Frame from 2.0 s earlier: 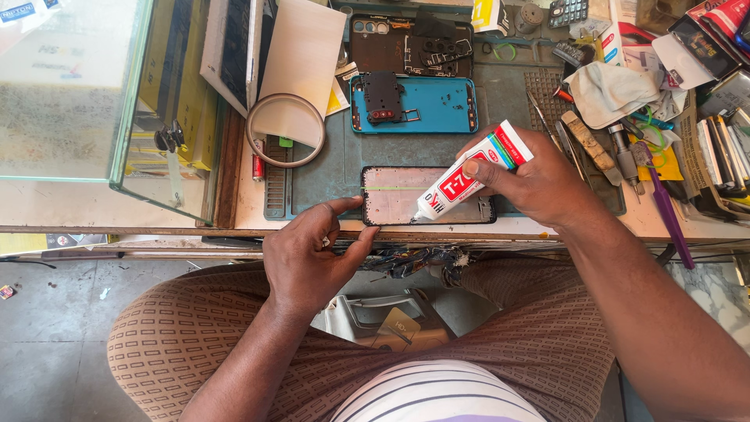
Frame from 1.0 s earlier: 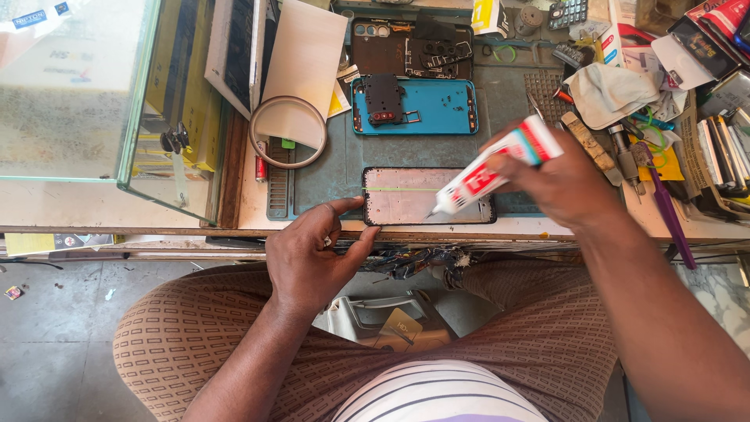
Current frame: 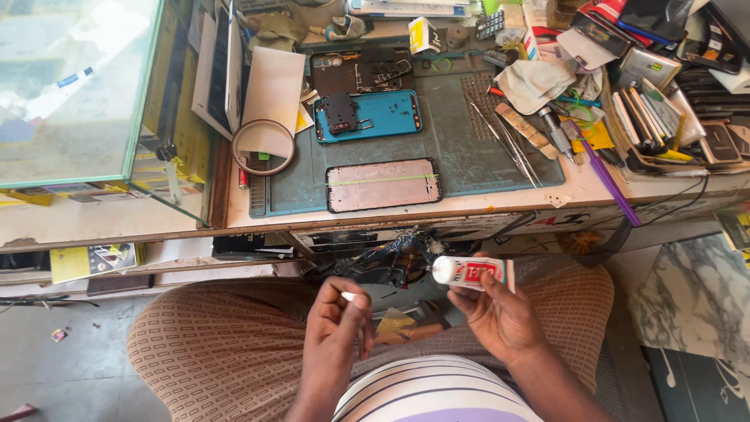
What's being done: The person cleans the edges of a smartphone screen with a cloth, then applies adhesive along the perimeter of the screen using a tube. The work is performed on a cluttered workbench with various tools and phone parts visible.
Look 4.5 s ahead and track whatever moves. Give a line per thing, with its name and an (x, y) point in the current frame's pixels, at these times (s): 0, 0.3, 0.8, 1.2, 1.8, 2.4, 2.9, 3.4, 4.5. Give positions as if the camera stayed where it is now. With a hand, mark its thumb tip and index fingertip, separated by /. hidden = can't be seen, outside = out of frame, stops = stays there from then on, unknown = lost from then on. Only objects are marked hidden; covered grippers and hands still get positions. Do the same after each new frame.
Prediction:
white and red T-7000 glue tube: (472, 273) (463, 287) (467, 283) (464, 286) (463, 292) (463, 294) (464, 294) (464, 294) (479, 310)
small white glue cap: (348, 297) (369, 301) (374, 281) (375, 283) (381, 290) (383, 292) (382, 291) (384, 292) (389, 305)
left hand: (362, 300)/(362, 301) (382, 305)/(382, 284) (388, 283)/(395, 267) (388, 288)/(398, 267) (395, 294)/(406, 269) (397, 298)/(406, 271) (390, 295)/(406, 269) (393, 297)/(408, 271) (401, 308)/(418, 284)
right hand: (489, 274)/(475, 259) (480, 287)/(466, 270) (484, 285)/(470, 266) (481, 288)/(470, 269) (477, 296)/(470, 276) (475, 299)/(470, 278) (476, 297)/(470, 278) (477, 296)/(469, 277) (479, 321)/(484, 303)

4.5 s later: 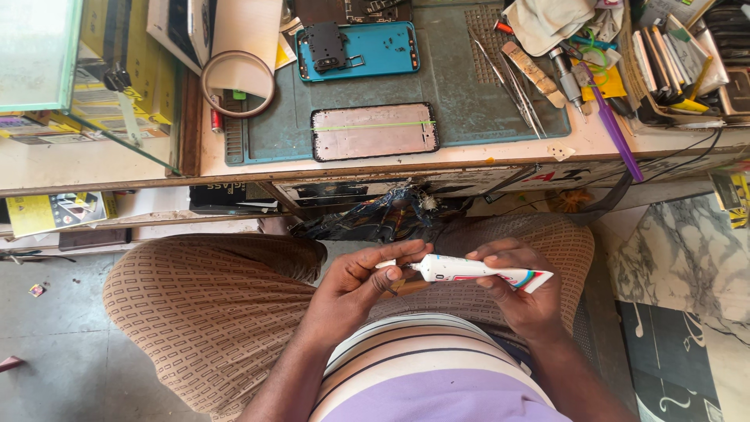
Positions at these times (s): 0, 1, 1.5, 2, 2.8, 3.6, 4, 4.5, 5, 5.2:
white and red T-7000 glue tube: (480, 272) (475, 263) (463, 262) (450, 253) (522, 14) stops
small white glue cap: (386, 264) (405, 253) (396, 257) (388, 246) outside outside stops
thin metal spatula tool: (506, 88) (506, 88) (506, 88) (506, 88) (506, 88) outside (526, 93) (503, 141) (493, 147) (488, 148)
left hand: (398, 268)/(417, 243) (399, 258)/(398, 270) (398, 256)/(390, 270) (391, 249)/(388, 247) (363, 220)/(362, 214) (350, 210)/(339, 198) (354, 187)/(285, 105) (358, 187)/(305, 112) (354, 181)/(311, 113) (354, 180)/(311, 112)
right hand: (479, 283)/(487, 265) (473, 276)/(478, 256) (465, 272)/(468, 251) (459, 264)/(457, 239) (504, 76)/(509, 61) outside (507, 88)/(500, 77) (472, 124)/(475, 114) (463, 126)/(471, 120) (459, 128)/(468, 122)

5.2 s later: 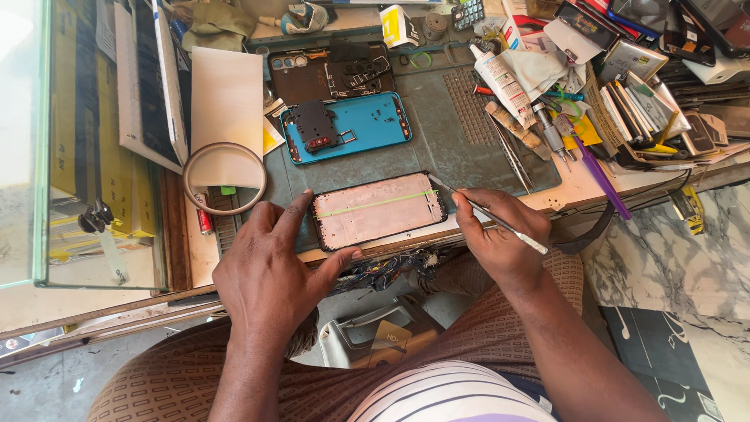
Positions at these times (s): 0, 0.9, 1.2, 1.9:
thin metal spatula tool: (487, 213) (490, 206) (493, 200) (508, 184)
right hand: (458, 198)/(466, 191) (461, 192)/(466, 186) (464, 191)/(468, 183) (490, 181)/(484, 174)

